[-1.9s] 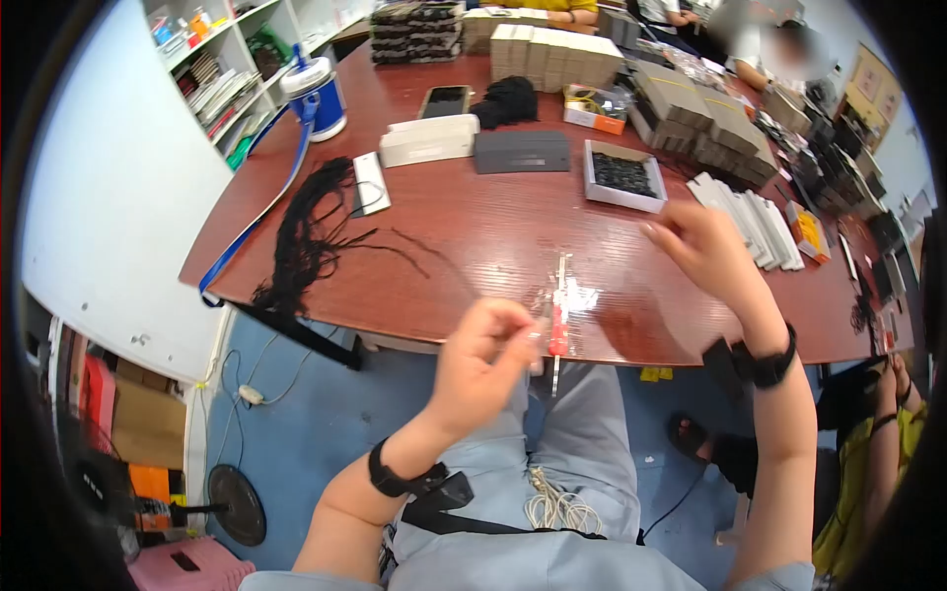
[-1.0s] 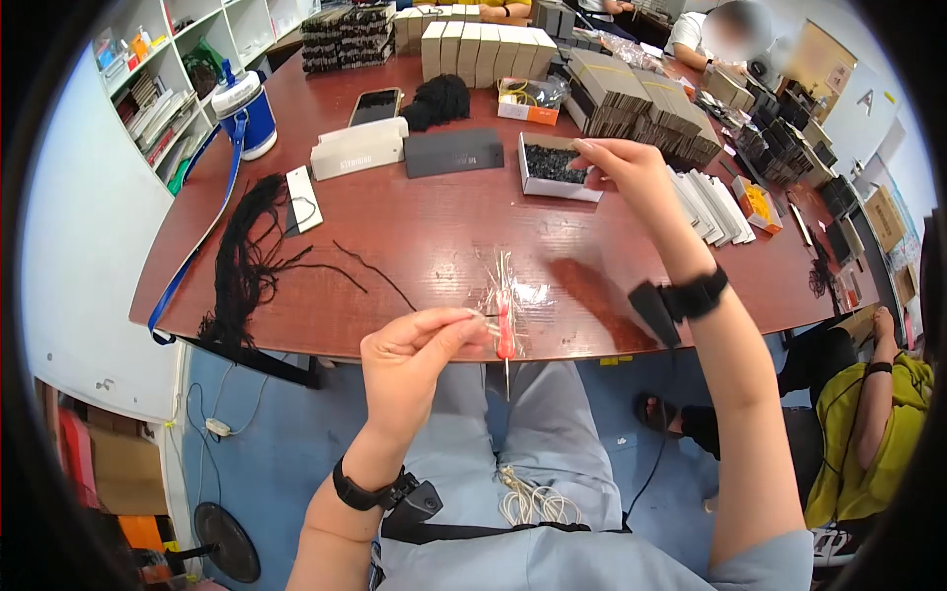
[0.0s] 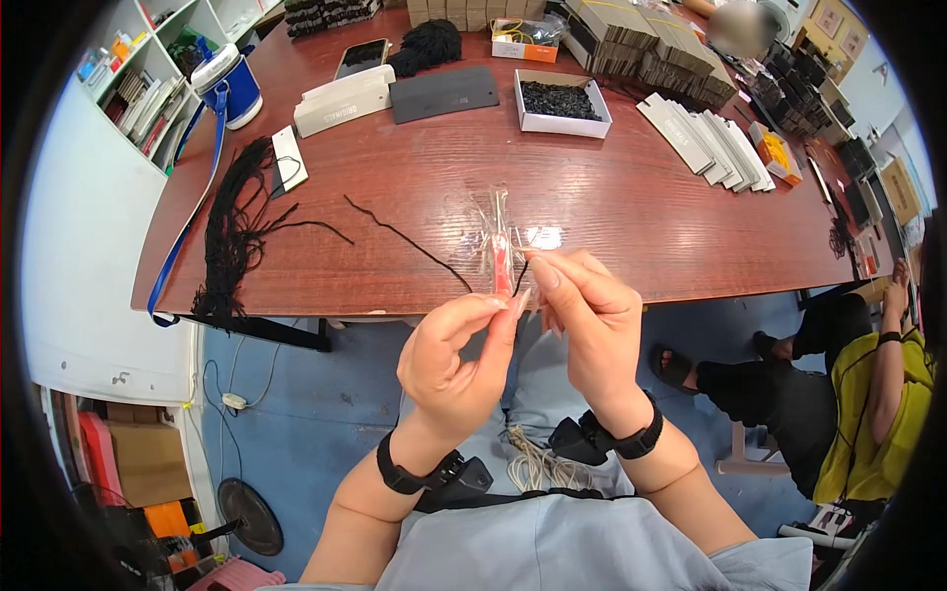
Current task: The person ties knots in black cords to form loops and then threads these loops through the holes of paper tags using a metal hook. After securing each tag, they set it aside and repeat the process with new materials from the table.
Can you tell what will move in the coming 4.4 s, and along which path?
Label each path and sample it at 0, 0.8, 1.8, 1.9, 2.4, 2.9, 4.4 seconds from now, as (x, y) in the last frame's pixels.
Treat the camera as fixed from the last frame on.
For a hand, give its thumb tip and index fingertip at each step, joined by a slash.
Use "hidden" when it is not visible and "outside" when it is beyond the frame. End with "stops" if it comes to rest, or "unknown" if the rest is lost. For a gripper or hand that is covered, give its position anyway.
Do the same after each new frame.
black cord: (450, 270) (435, 274) (414, 322) (431, 332) (462, 386) (509, 373) (564, 393)
small black safety pin: (521, 253) (496, 303) hidden hidden hidden hidden hidden
left hand: (510, 312)/(488, 299) (491, 322)/(491, 310) (412, 395)/(420, 392) (408, 365)/(410, 359) (433, 338)/(442, 331) (497, 386)/(498, 378) (550, 388)/(548, 390)
right hand: (543, 277)/(532, 247) (513, 325)/(504, 295) (434, 330)/(446, 320) (453, 338)/(463, 330) (486, 396)/(497, 392) (522, 388)/(524, 340) (564, 367)/(562, 367)

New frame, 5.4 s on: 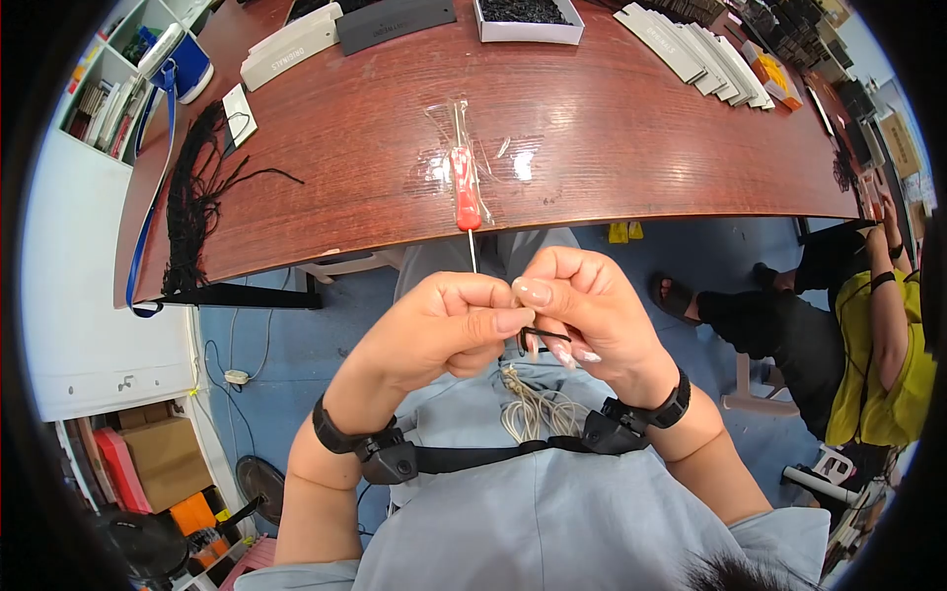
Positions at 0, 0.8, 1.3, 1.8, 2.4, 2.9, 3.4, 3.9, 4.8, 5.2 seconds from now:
black cord: (542, 334) (554, 345) (498, 281) (524, 308) (511, 302) (523, 310) (522, 322) (536, 340) (523, 341) (536, 341)
small black safety pin: hidden hidden hidden (525, 288) (532, 273) (538, 261) (537, 268) (560, 274) hidden hidden
left hand: (517, 312)/(520, 330) (527, 361)/(533, 354) (481, 294)/(484, 276) (497, 326)/(500, 305) (477, 323)/(474, 283) (495, 354)/(516, 294) (504, 363)/(515, 282) (512, 396)/(537, 292) (500, 395)/(523, 296) (510, 404)/(536, 304)
right hand: (533, 281)/(519, 299) (583, 333)/(560, 324) (570, 271)/(539, 261) (549, 294)/(523, 278) (562, 267)/(547, 260) (564, 266)/(547, 219) (550, 308)/(536, 260) (574, 296)/(546, 268) (550, 304)/(542, 278) (571, 276)/(561, 282)

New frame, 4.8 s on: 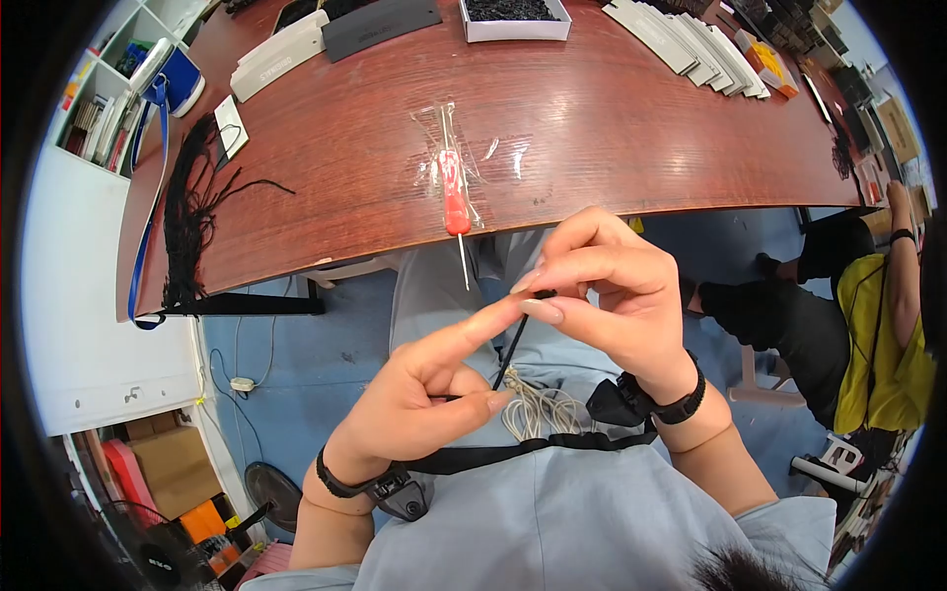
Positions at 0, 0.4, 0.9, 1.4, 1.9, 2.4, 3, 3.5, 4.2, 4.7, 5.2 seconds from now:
black cord: (512, 347) (525, 347) (491, 318) (507, 302) (522, 287) (535, 274) (548, 270) (569, 272) (564, 273) (600, 226) (545, 249)
white paper tag: hidden hidden hidden hidden hidden (283, 42) (364, 17) (402, 17) (431, 147) (476, 324) (472, 322)
black paper tag: hidden hidden hidden hidden hidden outside outside outside outside (506, 252) (481, 280)
white and black tag set with cord: (229, 129) (229, 129) (229, 129) (229, 129) (217, 113) (216, 124) (216, 136) stops
left hand: (492, 401)/(512, 300) (502, 409)/(526, 308) (473, 351)/(491, 328) (479, 329)/(490, 301) (234, 144)/(218, 148) (267, 73)/(262, 46) (349, 43)/(347, 15) (371, 37)/(372, 13) (377, 30)/(369, 31) (460, 343)/(467, 320) (465, 330)/(462, 330)
right hand: (538, 309)/(528, 283) (558, 281)/(548, 287) (573, 247)/(573, 256) (489, 334)/(460, 307) unknown

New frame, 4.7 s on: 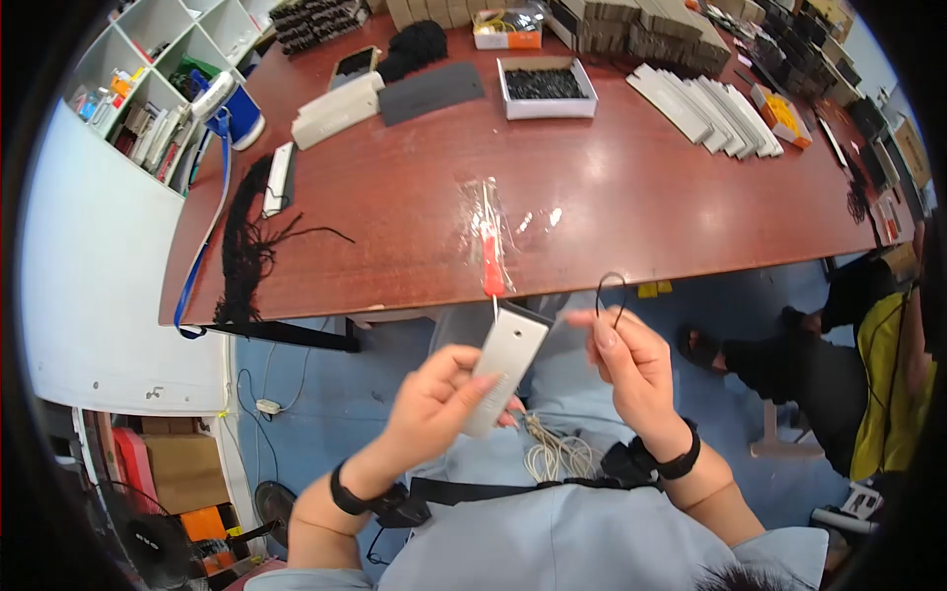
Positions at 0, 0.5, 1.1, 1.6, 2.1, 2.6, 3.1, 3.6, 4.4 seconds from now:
black cord: (610, 293) (563, 311) (534, 343) (526, 338) (515, 367) (568, 351) (560, 374) (581, 339) (518, 405)
white paper tag: (503, 369) (501, 369) (494, 353) (496, 342) (515, 386) (507, 393) (518, 398) (514, 416) (441, 350)
black paper tag: (530, 313) (510, 334) hidden hidden (519, 385) hidden hidden hidden hidden
left hand: (489, 383)/(496, 366) (494, 376)/(491, 375) (484, 359)/(494, 355) (486, 345)/(500, 338) (490, 394)/(504, 377) (497, 410)/(506, 388) (505, 411)/(520, 390) (499, 428)/(515, 408) (393, 276)/(452, 249)
right hand: (594, 330)/(569, 339) (560, 341)/(542, 332) (538, 373)/(518, 368) (540, 343)/(526, 356) (514, 346)/(496, 347) (648, 309)/(641, 327) (588, 374)/(554, 317) (643, 278)/(649, 278) (479, 410)/(495, 414)

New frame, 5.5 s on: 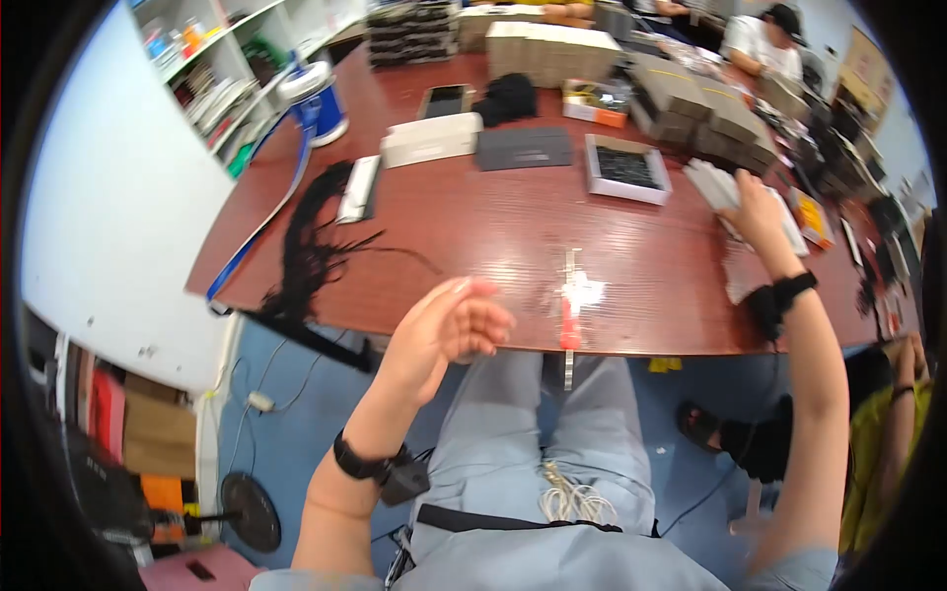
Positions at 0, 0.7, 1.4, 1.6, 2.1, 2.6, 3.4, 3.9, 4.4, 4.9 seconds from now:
black cord: (377, 248) (423, 261) (470, 302) (471, 303) (468, 302) (492, 326) (489, 317) (508, 353) (507, 402) (501, 407)
small black safety pin: hidden hidden hidden (637, 158) (629, 207) (610, 285) (599, 316) hidden hidden hidden
left hand: (449, 280)/(492, 290) (447, 265)/(435, 260) (569, 258)/(572, 261) (568, 258)/(573, 262) (565, 264)/(565, 263) (593, 322)/(591, 324) (582, 321)/(582, 310) (545, 418)/(527, 419) (430, 388)/(438, 393) (491, 354)/(499, 352)
right hand: (726, 210)/(740, 179) (703, 269)/(710, 230) (641, 151)/(646, 150) (645, 150)/(643, 148) (636, 181)/(639, 166) (617, 289)/(638, 276) (600, 325)/(622, 311) (543, 420)/(509, 431) (514, 363)/(486, 382) (504, 439)/(505, 434)

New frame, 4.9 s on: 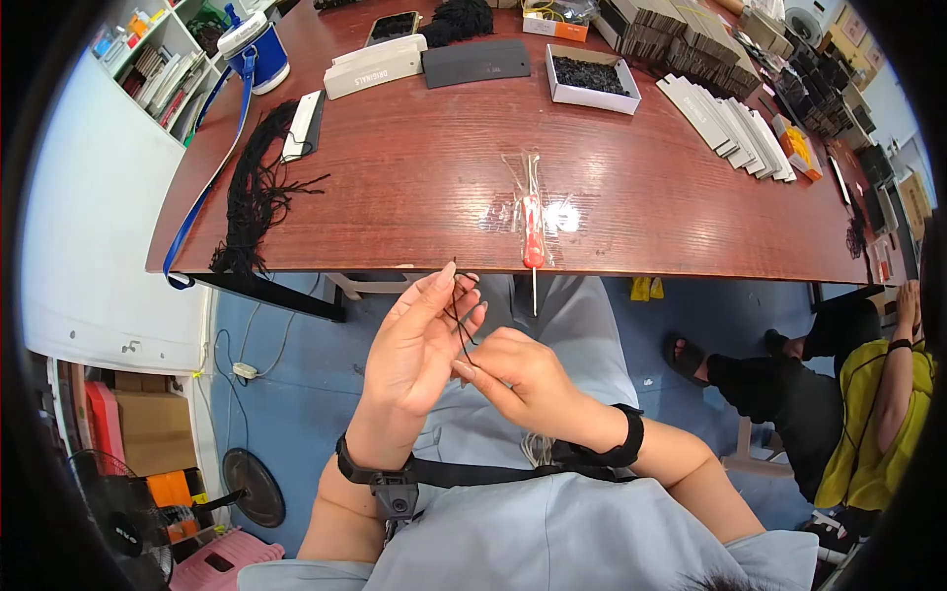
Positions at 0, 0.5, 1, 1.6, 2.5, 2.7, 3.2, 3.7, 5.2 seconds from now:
black cord: (465, 340) (544, 341) (534, 314) (538, 316) (525, 328) (539, 351) (562, 368) (560, 329) (571, 328)
left hand: (439, 276)/(449, 274) (519, 330)/(525, 331) (509, 305)/(515, 304) (515, 308)/(521, 307) (524, 336)/(531, 295) (538, 353)/(543, 314) (538, 357)/(543, 358) (529, 320)/(540, 323) (544, 336)/(559, 316)
right hand: (466, 376)/(467, 371) (551, 314)/(535, 300) (560, 322)/(554, 296) (559, 325)/(552, 302) (564, 307)/(566, 302) (559, 323)/(554, 321) (554, 325)/(544, 336) (588, 299)/(554, 273) (584, 286)/(555, 283)

